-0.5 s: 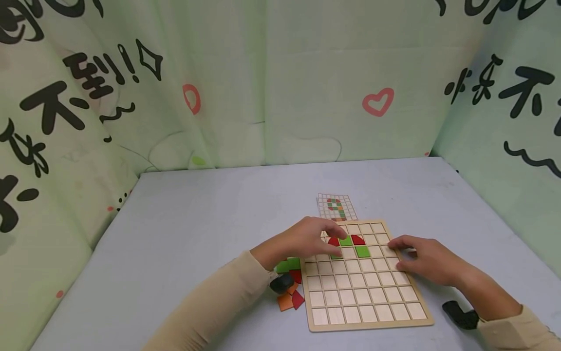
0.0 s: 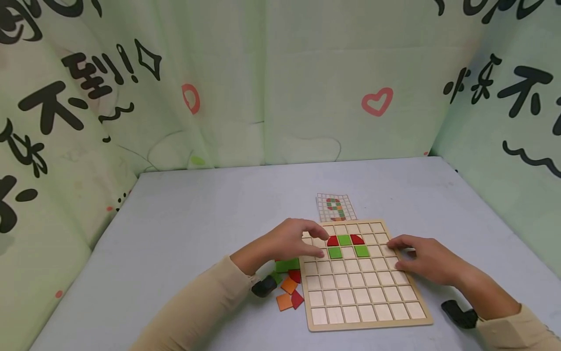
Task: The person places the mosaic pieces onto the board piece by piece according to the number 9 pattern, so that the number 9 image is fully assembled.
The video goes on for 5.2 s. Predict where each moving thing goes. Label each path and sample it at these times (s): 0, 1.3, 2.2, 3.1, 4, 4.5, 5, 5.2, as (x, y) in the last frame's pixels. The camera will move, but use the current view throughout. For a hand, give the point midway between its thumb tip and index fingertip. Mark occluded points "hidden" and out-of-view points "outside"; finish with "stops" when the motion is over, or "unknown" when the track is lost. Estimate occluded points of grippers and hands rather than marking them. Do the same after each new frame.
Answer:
left hand: (333, 245) (304, 253) (304, 260) (303, 257) (302, 253) stops

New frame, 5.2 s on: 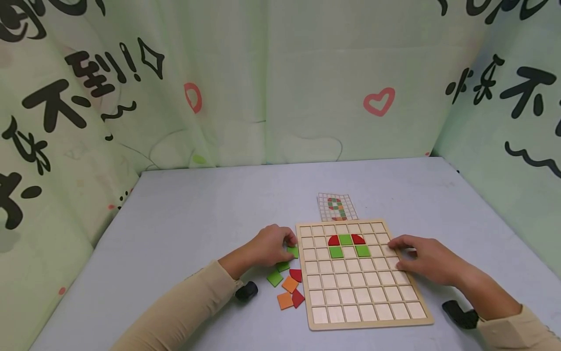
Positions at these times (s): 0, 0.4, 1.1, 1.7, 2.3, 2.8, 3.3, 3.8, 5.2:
green square mosaic tile: (293, 253) (293, 248) (308, 247) (328, 250) (346, 255) (357, 259) (363, 262) (366, 262) (368, 264)
left hand: (302, 251) (302, 247) (316, 244) (336, 247) (353, 252) (363, 255) (369, 258) (372, 259) (375, 262)

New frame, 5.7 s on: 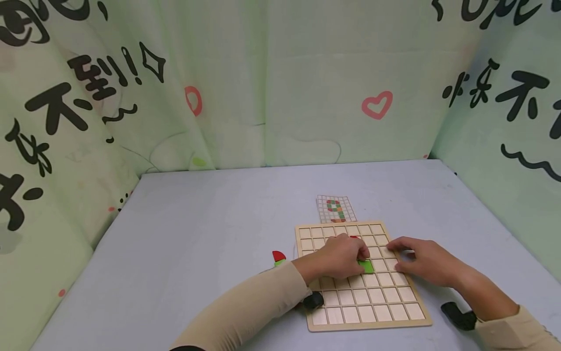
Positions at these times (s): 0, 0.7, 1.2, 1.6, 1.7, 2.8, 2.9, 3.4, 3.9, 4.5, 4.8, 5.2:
left hand: (370, 263) (370, 261) (370, 262) (371, 263) (371, 263) (370, 258) (369, 256) (356, 248) (340, 244) (321, 242) (313, 242) (301, 243)

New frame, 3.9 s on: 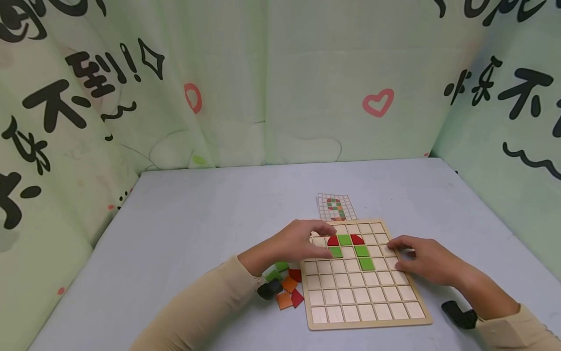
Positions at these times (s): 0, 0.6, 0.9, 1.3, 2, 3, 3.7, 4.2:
left hand: (341, 242) (321, 241) (313, 240) (301, 241) (291, 254) (291, 263) stops

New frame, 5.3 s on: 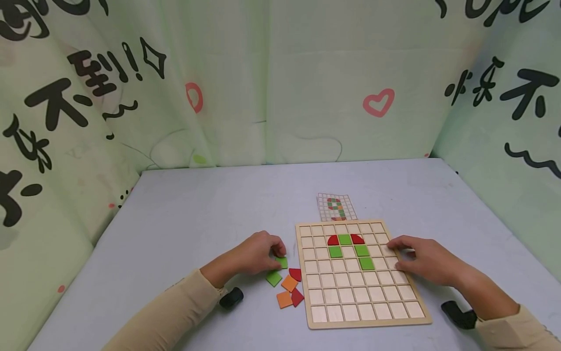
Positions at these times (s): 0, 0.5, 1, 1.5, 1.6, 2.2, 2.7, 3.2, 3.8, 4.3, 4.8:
green square mosaic tile: (281, 262) (281, 262) (283, 258) (291, 254) (293, 254) (315, 254) (328, 255) (338, 258) (351, 263) stops
left hand: (290, 261) (291, 260) (293, 256) (301, 252) (302, 251) (322, 251) (336, 252) (345, 255) (358, 258) stops

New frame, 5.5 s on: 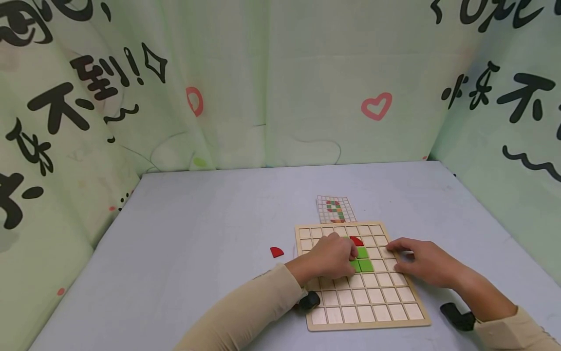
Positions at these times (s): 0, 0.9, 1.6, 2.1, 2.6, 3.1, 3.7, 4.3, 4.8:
left hand: (359, 262) (358, 264) (346, 256) (331, 252) (316, 258) (308, 263) (305, 270) stops

